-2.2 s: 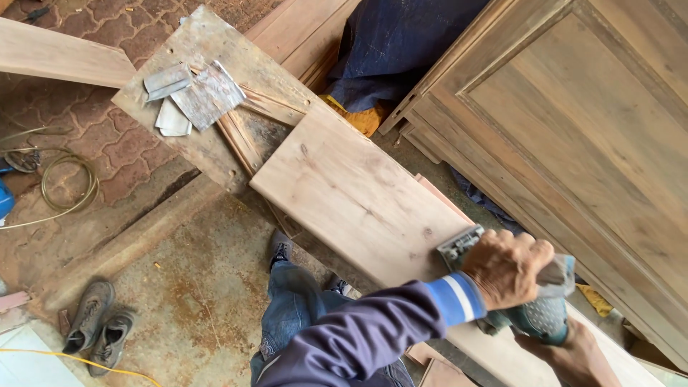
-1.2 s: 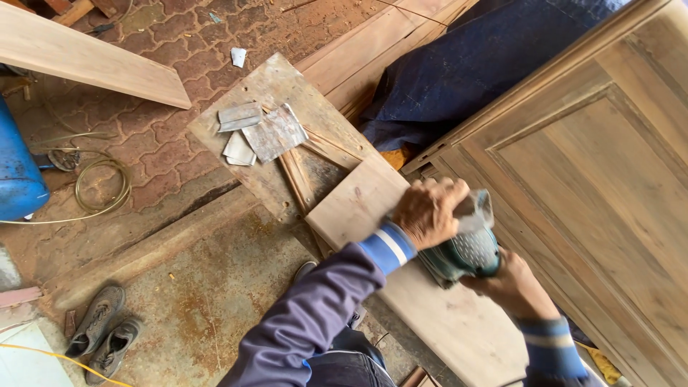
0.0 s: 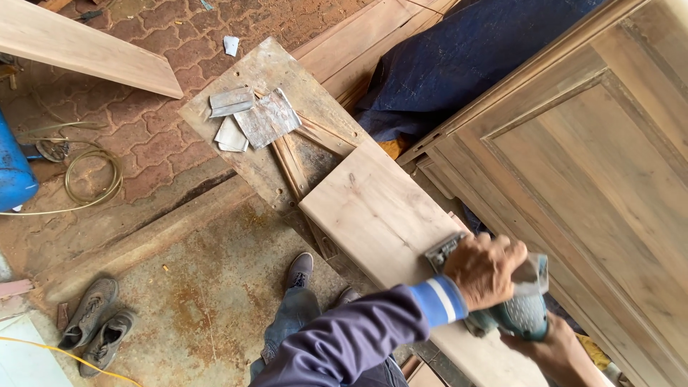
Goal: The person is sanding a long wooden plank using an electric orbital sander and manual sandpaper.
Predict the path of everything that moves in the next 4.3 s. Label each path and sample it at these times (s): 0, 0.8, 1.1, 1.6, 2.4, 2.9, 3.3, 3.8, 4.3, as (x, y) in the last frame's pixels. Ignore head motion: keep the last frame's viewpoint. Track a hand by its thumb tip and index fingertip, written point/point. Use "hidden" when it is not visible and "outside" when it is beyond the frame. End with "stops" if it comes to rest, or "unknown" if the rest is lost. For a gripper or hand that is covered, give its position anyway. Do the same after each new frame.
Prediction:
teal electric orbital sander: (505, 303) (389, 217) (366, 205) (475, 333) (519, 380) (403, 272) (350, 210) (445, 288) (440, 280)
worn blue-edged sandpaper: (528, 271) (383, 175) (357, 161) (478, 300) (533, 363) (394, 237) (339, 168) (446, 253) (436, 246)
left hand: (540, 289)/(508, 253) (396, 183)/(375, 166) (354, 149)/(349, 146) (468, 298)/(465, 282) (520, 360)/(518, 340) (408, 252)/(385, 222) (337, 156)/(331, 154) (459, 266)/(433, 239) (444, 251)/(425, 225)
right hand: (503, 338)/(510, 323) (389, 251)/(401, 223) (372, 240)/(388, 208) (472, 362)/(483, 339) outside/(526, 377) (405, 305)/(419, 280) (357, 247)/(373, 218) (446, 319)/(457, 300) (437, 307)/(449, 284)

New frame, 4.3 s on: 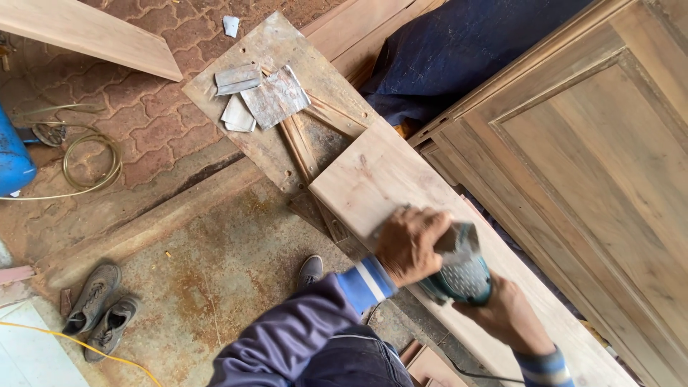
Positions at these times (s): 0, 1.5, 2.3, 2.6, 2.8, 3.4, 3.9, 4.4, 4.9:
teal electric orbital sander: (457, 275) outside (550, 373) (473, 288) (422, 236) (473, 312) outside outside outside
worn blue-edged sandpaper: (454, 241) (638, 376) (574, 355) (471, 255) (412, 197) (451, 263) (487, 328) (459, 330) (470, 330)
left hand: (462, 246)/(442, 220) (622, 369)/(619, 349) (571, 355)/(565, 332) (485, 265)/(468, 237) (409, 193)/(416, 180) (456, 251)/(452, 247) (484, 320)/(485, 308) (456, 327)/(456, 311) (471, 330)/(465, 312)
right hand: (453, 302)/(464, 279) outside outside/(547, 381) (463, 319)/(475, 289) (423, 271)/(438, 240) (481, 364)/(499, 314) outside outside outside

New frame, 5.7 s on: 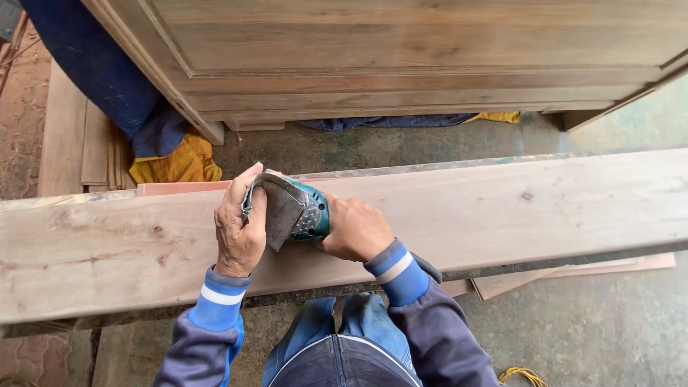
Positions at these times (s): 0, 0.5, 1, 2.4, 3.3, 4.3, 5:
teal electric orbital sander: (303, 212) (486, 218) (613, 219) (523, 241) (660, 229) stops
worn blue-edged sandpaper: (271, 204) (478, 185) (654, 205) (309, 246) (403, 286) (410, 288) (323, 251)
folded pale gray sandpaper: hidden (489, 206) (648, 226) (337, 242) (427, 267) (427, 274) (483, 243)
left hand: (264, 188)/(267, 170) (463, 188)/(472, 176) (629, 200)/(642, 190) (316, 244)/(317, 233) (403, 271)/(412, 256) (390, 272)/(417, 267) (316, 277)/(330, 240)
right hand: (325, 236)/(331, 207) (471, 244)/(480, 232) (598, 260)/(602, 254) (527, 280)/(534, 262) (511, 281)/(523, 254) (408, 314)/(425, 268) (482, 293)/(512, 242)

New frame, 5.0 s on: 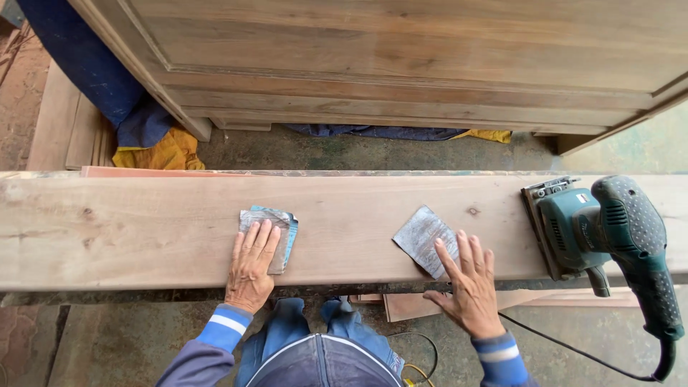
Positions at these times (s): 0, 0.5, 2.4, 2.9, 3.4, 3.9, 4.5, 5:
worn blue-edged sandpaper: (269, 238) (272, 244) hidden hidden hidden (257, 248) (219, 254) (217, 255)
folded pale gray sandpaper: (427, 240) (407, 257) (515, 249) (490, 214) (444, 208) (429, 206) (271, 242) (276, 299)
right hand: (426, 291)/(449, 239) (406, 284)/(410, 258) (478, 251)/(486, 243) (457, 220)/(457, 207) (427, 225)/(438, 200) (406, 223)/(412, 202) (283, 252)/(285, 224) (280, 293)/(283, 281)

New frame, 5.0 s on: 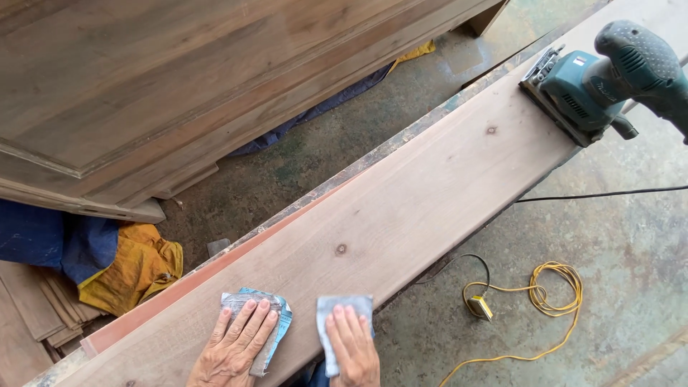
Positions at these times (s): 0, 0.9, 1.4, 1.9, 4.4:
worn blue-edged sandpaper: (258, 327) (336, 264) (301, 278) (303, 279) (302, 291)
folded pale gray sandpaper: (344, 328) (401, 280) (395, 278) (396, 289) (398, 202)
left hand: (261, 351)/(270, 315) (342, 290)/(359, 255) (296, 303)/(317, 268) (302, 304)/(321, 268) (303, 318)/(315, 298)
right hand: (345, 320)/(339, 305) (402, 285)/(404, 261) (394, 279)/(401, 253) (392, 283)/(399, 261) (401, 206)/(394, 185)

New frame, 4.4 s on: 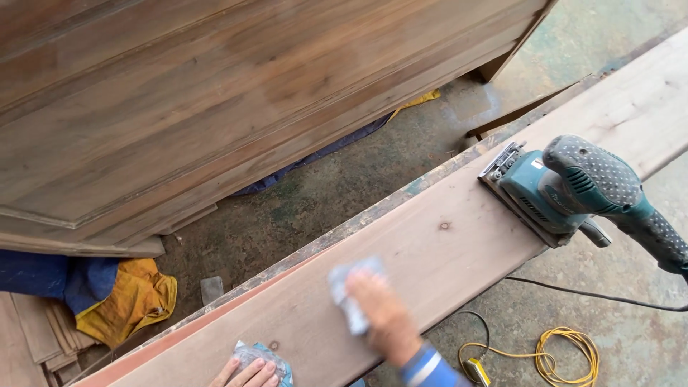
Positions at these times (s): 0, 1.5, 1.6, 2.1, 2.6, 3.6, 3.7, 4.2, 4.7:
worn blue-edged sandpaper: (264, 365) (274, 377) (276, 378) (274, 379) (271, 381) (345, 287) (387, 239) (218, 383) (216, 386)
folded pale gray sandpaper: (358, 292) (373, 234) (430, 195) (437, 200) (395, 233) (487, 228) (486, 230) (278, 350) (284, 338)
left hand: outside/(276, 376) outside/(287, 372) outside/(288, 372) outside/(288, 372) outside/(286, 372) (333, 304)/(356, 272) (373, 268)/(394, 235) outside/(230, 370) outside/(228, 374)
right hand: (362, 295)/(355, 274) (376, 253)/(364, 234) (411, 221)/(404, 199) (416, 227)/(412, 202) (379, 260)/(373, 235) (472, 243)/(473, 219) (472, 247)/(473, 222) (300, 358)/(273, 334) (309, 347)/(277, 322)

